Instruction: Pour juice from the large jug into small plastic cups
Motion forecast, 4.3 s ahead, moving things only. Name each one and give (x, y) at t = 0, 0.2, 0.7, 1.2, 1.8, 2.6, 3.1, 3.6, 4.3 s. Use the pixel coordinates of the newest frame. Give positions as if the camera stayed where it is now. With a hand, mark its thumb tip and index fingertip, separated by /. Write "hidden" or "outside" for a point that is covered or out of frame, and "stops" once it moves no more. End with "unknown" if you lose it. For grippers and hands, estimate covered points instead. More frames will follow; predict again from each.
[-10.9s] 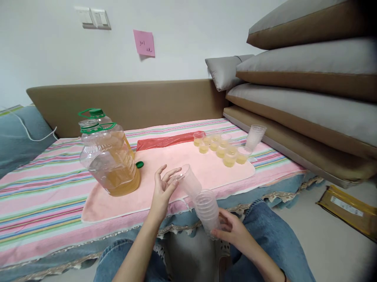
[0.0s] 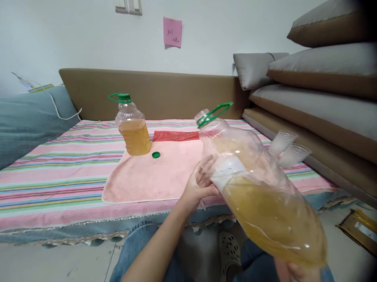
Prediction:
large uncapped juice jug with green handle: (259, 192) (218, 177) (139, 156) (133, 151) (138, 146) stops
small clear plastic cup: hidden hidden (209, 176) (209, 176) (209, 176) (209, 176) (209, 170) (225, 153) (228, 149)
left hand: (221, 192)/(212, 156) (184, 178)/(189, 150) (128, 160)/(119, 144) (140, 158)/(108, 139) (141, 160)/(103, 144) (186, 168)/(186, 152) (215, 175)/(206, 166) (231, 157)/(224, 151) (234, 154)/(226, 149)
right hand: (276, 247)/(294, 210) (235, 237)/(257, 189) (161, 197)/(177, 162) (146, 187)/(152, 160) (156, 188)/(165, 157) (229, 178)/(224, 172) (233, 179)/(226, 175) (237, 174)/(232, 171) (235, 172)/(232, 169)

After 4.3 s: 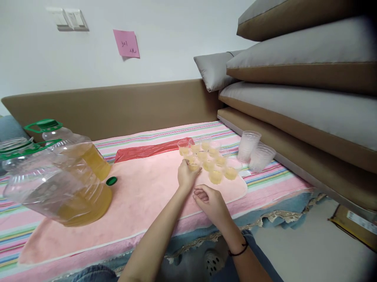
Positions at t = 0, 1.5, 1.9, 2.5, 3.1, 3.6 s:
stack of clear plastic cups: (261, 157) (261, 157) (259, 157) (237, 170) (182, 221) (188, 218)
right hand: (196, 195)/(193, 190) (267, 164)/(273, 163) (257, 158)/(261, 158) (230, 184)/(236, 172) (185, 242)/(184, 217) (190, 238)/(189, 214)

